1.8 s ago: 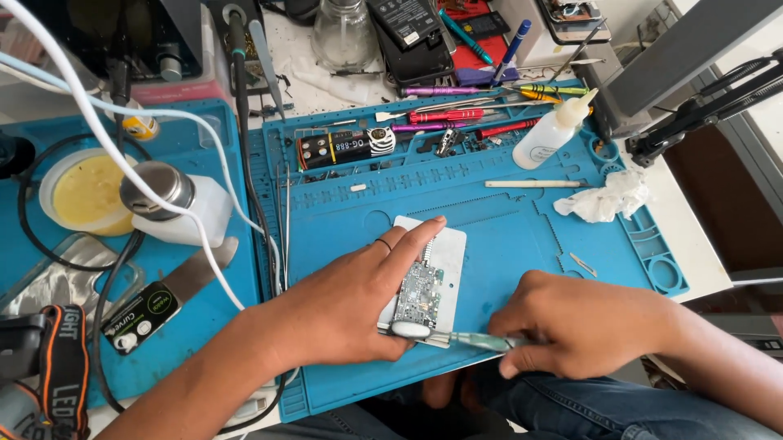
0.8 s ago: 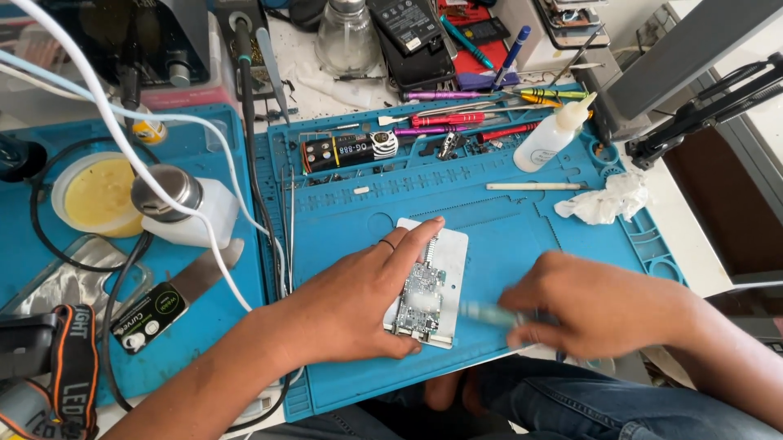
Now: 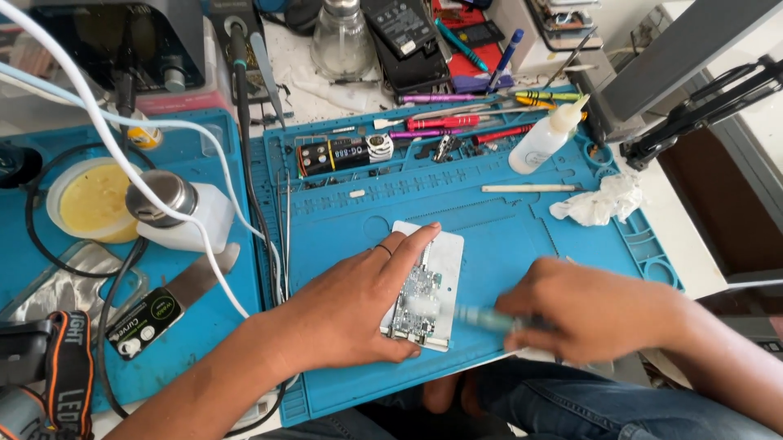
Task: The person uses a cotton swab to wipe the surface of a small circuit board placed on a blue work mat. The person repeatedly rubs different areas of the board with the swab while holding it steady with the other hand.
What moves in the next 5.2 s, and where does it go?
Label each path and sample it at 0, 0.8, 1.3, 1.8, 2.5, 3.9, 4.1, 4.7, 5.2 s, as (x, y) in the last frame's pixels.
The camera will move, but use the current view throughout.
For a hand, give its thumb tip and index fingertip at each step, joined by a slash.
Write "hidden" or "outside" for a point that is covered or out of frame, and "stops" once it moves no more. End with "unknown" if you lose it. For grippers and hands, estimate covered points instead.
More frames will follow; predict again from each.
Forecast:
green toothbrush with white head: (485, 319) (479, 331) (483, 310) (481, 317) (486, 284) (481, 327) (478, 322) (483, 291) (479, 308)
left hand: (415, 362)/(437, 227) (416, 363)/(436, 227) (417, 362)/(437, 226) (415, 362)/(437, 228) (417, 361)/(438, 226) (417, 354)/(438, 228) (419, 346)/(428, 221) (420, 354)/(446, 228) (420, 360)/(442, 228)
right hand: (497, 349)/(533, 340) (507, 367)/(523, 356) (496, 343)/(528, 331) (494, 349)/(526, 339) (497, 315)/(528, 307) (501, 355)/(516, 358) (501, 352)/(524, 345) (491, 320)/(520, 321) (491, 336)/(521, 328)

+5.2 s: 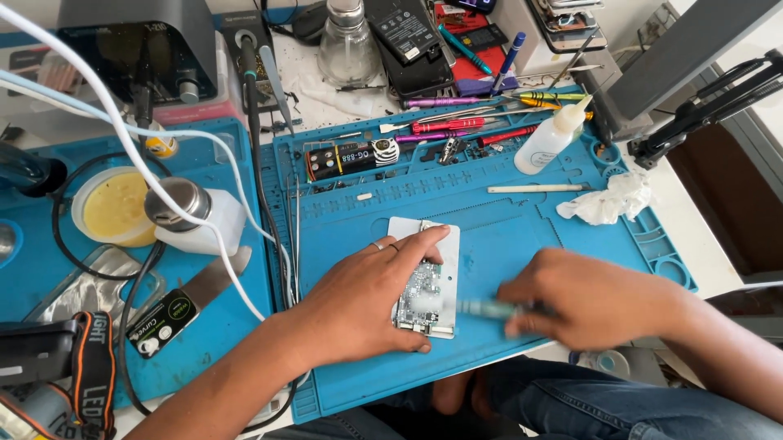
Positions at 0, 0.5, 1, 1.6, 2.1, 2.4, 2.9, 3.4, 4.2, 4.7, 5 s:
green toothbrush with white head: (487, 309) (483, 314) (476, 321) (482, 280) (482, 277) (482, 281) (482, 275) (483, 273) (486, 281) (486, 278) (483, 293)
left hand: (428, 360)/(448, 229) (430, 358)/(434, 209) (431, 358)/(430, 211) (431, 357)/(434, 213) (428, 357)/(432, 215) (430, 356)/(433, 215) (429, 357)/(432, 215) (429, 355)/(434, 213) (428, 356)/(435, 219) stops
right hand: (498, 337)/(529, 329) (498, 343)/(528, 334) (493, 347)/(513, 343) (490, 305)/(521, 303) (490, 304)/(516, 300) (489, 309)/(522, 304) (488, 298)/(517, 293) (492, 296)/(521, 294) (492, 311)/(527, 307) (495, 304)/(526, 303) (489, 325)/(522, 320)

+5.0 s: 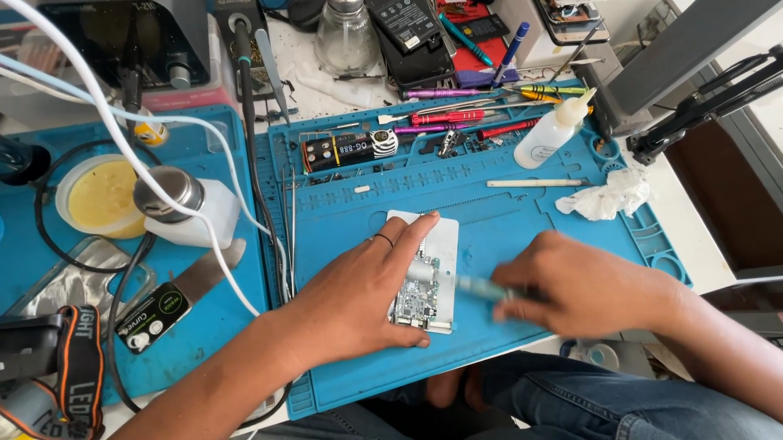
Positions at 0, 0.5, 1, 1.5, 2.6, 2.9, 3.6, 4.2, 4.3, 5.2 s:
green toothbrush with white head: (481, 287) (482, 273) (481, 273) (479, 301) (480, 291) (479, 290) (474, 312) (468, 325) (480, 277) (481, 294)
right hand: (487, 319)/(520, 314) (487, 298)/(521, 295) (490, 298)/(519, 297) (488, 330)/(522, 322) (484, 317)/(519, 316) (484, 316)/(522, 316) (479, 341)/(515, 329) (495, 355)/(525, 341) (485, 305)/(518, 301) (486, 325)/(526, 318)

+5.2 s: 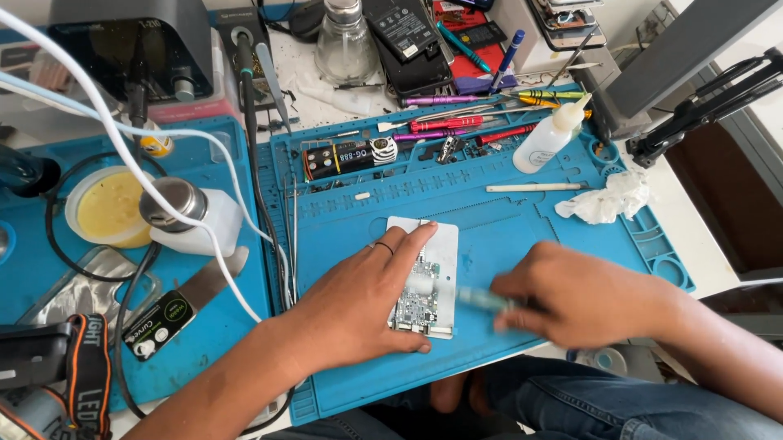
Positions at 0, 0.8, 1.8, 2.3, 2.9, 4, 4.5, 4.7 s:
green toothbrush with white head: (481, 298) (483, 277) (476, 317) (477, 321) (475, 320) (483, 301) (485, 285) (475, 321)
right hand: (486, 329)/(527, 322) (493, 300)/(525, 295) (490, 333)/(523, 326) (498, 350)/(520, 341) (498, 347)/(519, 337) (490, 329)/(531, 320) (492, 308)/(520, 305) (498, 347)/(514, 341)

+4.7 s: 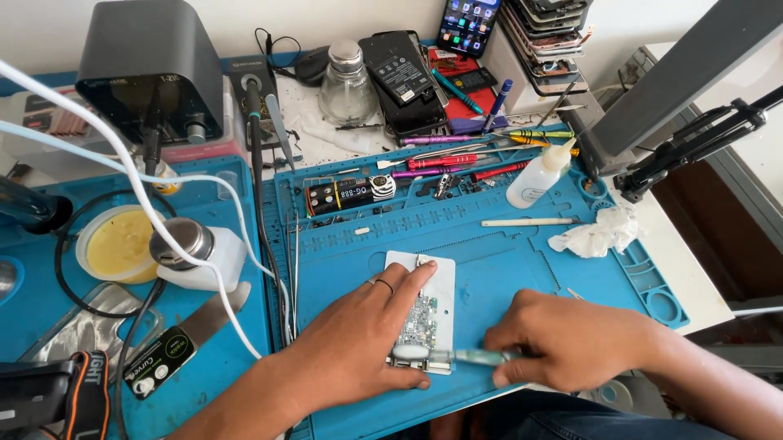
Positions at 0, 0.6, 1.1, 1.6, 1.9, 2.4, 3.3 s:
green toothbrush with white head: (471, 356) (480, 320) (480, 338) (492, 344) (550, 274) (528, 270) (491, 289)
right hand: (494, 383)/(511, 377) (486, 345)/(518, 344) (491, 365)/(525, 359) (510, 370)/(538, 366) (563, 297)/(556, 268) (542, 283)/(539, 263) (529, 313)/(510, 283)

